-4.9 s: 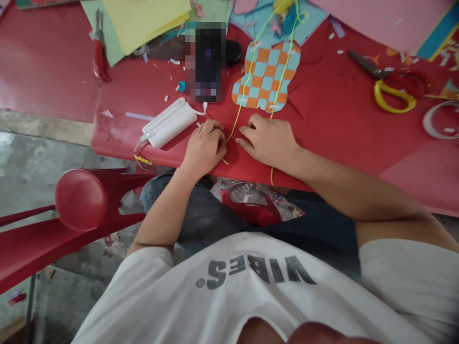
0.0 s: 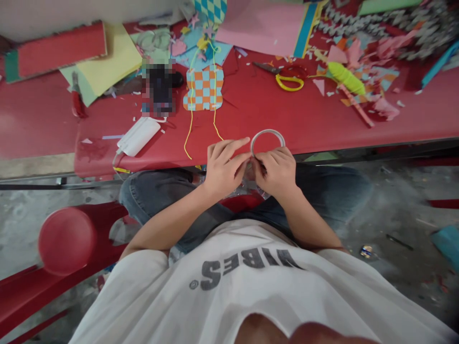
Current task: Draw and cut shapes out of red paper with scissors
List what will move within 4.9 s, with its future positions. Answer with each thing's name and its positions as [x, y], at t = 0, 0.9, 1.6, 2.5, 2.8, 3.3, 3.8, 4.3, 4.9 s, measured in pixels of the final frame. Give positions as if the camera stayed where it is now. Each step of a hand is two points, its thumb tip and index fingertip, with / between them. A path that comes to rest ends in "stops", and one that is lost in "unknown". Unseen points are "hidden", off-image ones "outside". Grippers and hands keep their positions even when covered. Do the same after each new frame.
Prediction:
white tape roll: [268, 147] [265, 145] [262, 157] [260, 159] [299, 114] stops
small piece of white tape: hidden hidden hidden [227, 158] [203, 130] [216, 140] [220, 144] [214, 140] [190, 121]
left hand: [246, 160]/[253, 157] [244, 160]/[252, 137] [244, 161]/[246, 161] [233, 156]/[236, 160] [198, 132]/[202, 132] [207, 153]/[217, 141] [208, 156]/[219, 148] [193, 148]/[194, 124] [185, 140]/[190, 130]
right hand: [254, 159]/[255, 163] [253, 158]/[255, 161] [252, 162]/[257, 167] [251, 174]/[254, 175] [282, 123]/[284, 127] [224, 142]/[220, 140] [224, 147]/[225, 151] [217, 141]/[222, 146] [191, 122]/[197, 122]

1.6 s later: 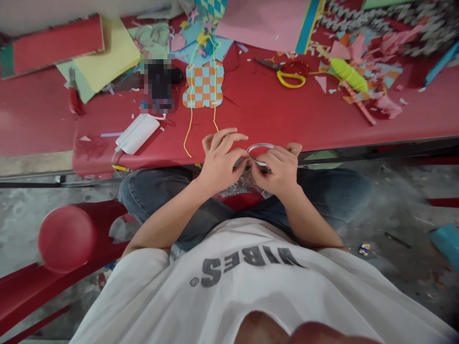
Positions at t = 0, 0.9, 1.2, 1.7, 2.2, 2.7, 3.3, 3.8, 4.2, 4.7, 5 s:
white tape roll: [263, 155] [261, 157] [300, 112] stops
small piece of white tape: hidden [227, 156] [203, 127] [217, 138] [220, 142] [214, 138] [190, 119] [189, 118] [191, 122] stops
left hand: [244, 159]/[246, 160] [234, 154]/[236, 158] [198, 130]/[202, 129] [207, 151]/[218, 139] [208, 154]/[219, 146] [193, 146]/[194, 122] [185, 138]/[189, 128] [188, 137]/[191, 129] [186, 134]/[191, 128] stops
right hand: [253, 161]/[258, 165] [252, 173]/[254, 174] [283, 121]/[285, 125] [224, 140]/[220, 137] [224, 145]/[225, 149] [217, 139]/[222, 144] [191, 119]/[197, 120] [191, 119]/[200, 119] [191, 120]/[195, 124] stops

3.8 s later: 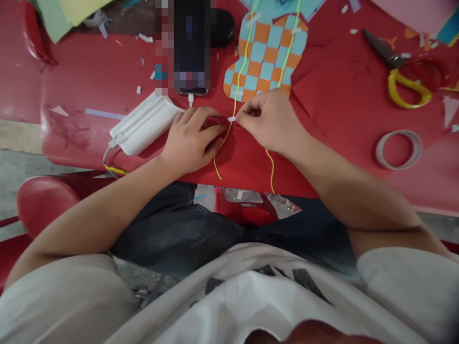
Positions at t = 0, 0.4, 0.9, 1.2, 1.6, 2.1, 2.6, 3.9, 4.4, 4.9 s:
left hand: [221, 144]/[227, 133] [219, 139]/[227, 130] [220, 139]/[227, 131] [219, 140]/[226, 130] [219, 138]/[229, 130] [221, 132]/[228, 131] [221, 136]/[229, 129] stops
right hand: [233, 119]/[251, 127] [232, 120]/[239, 129] [236, 120]/[237, 131] [233, 120]/[233, 130] [232, 117]/[245, 129] [239, 119]/[232, 124] [245, 126]/[233, 123] [248, 128]/[231, 125] [247, 127]/[235, 124] [244, 131]/[232, 124]

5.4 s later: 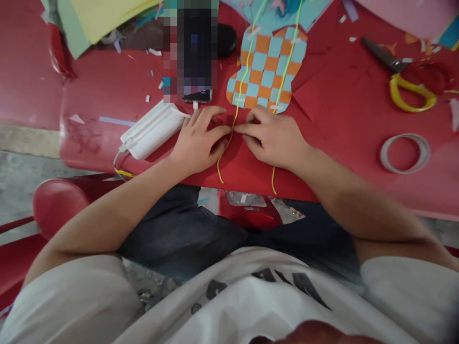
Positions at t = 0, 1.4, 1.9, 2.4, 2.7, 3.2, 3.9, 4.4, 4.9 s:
yellow-handled scissors: [405, 78] [405, 78] [405, 78] [405, 78] [405, 78] [405, 78] [405, 78] [443, 44] [424, 48]
red paper sheet: [351, 122] [351, 122] [351, 122] [351, 122] [351, 122] [351, 122] [351, 122] [365, 145] [372, 158]
left hand: [222, 141]/[231, 132] [222, 141]/[227, 130] [222, 154]/[221, 144] [219, 181]/[218, 158] [216, 172]/[216, 157] [298, 208]/[302, 195] [328, 199]/[363, 175] [330, 201]/[357, 181] [328, 206]/[352, 187]
right hand: [246, 135]/[234, 129] [308, 73]/[285, 77] [393, 157]/[371, 142] [358, 148]/[343, 133] [334, 153]/[336, 131] [350, 162]/[348, 140] [366, 128]/[361, 98] [395, 111]/[409, 85] [423, 106]/[442, 79]

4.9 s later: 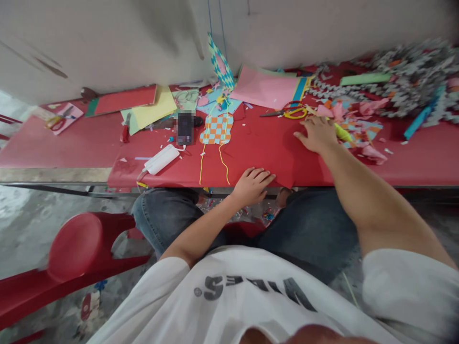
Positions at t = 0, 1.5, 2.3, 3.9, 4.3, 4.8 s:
left hand: [267, 190]/[275, 175] [225, 161]/[226, 164] [237, 175]/[234, 178] [244, 185]/[241, 187] [245, 188]/[254, 177] [243, 188]/[254, 173]
right hand: [295, 132]/[300, 122] [232, 90]/[243, 79] unknown

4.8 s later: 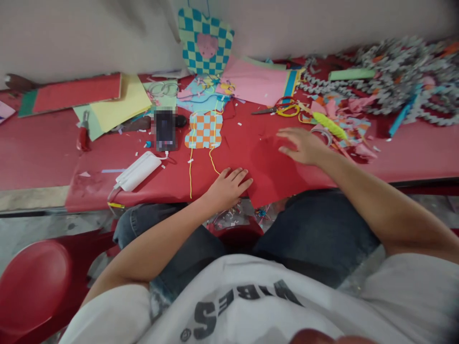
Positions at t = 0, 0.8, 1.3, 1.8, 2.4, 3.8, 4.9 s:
red paper sheet: [271, 169] [269, 169] [263, 170] stops
pink pen: [344, 153] [344, 153] [344, 153] [344, 153] [344, 153] [349, 143] [277, 163]
left hand: [240, 198]/[251, 180] [240, 197]/[251, 181] [233, 194]/[242, 184] [233, 193]/[241, 186] [234, 195]/[240, 183] [237, 190]/[236, 195] [222, 186]/[231, 190]
right hand: [280, 148]/[275, 136] [273, 140]/[271, 130] [294, 123]/[292, 116] [291, 118]/[291, 112] [317, 115]/[317, 112] [338, 146]/[343, 134] [266, 174]/[261, 161]

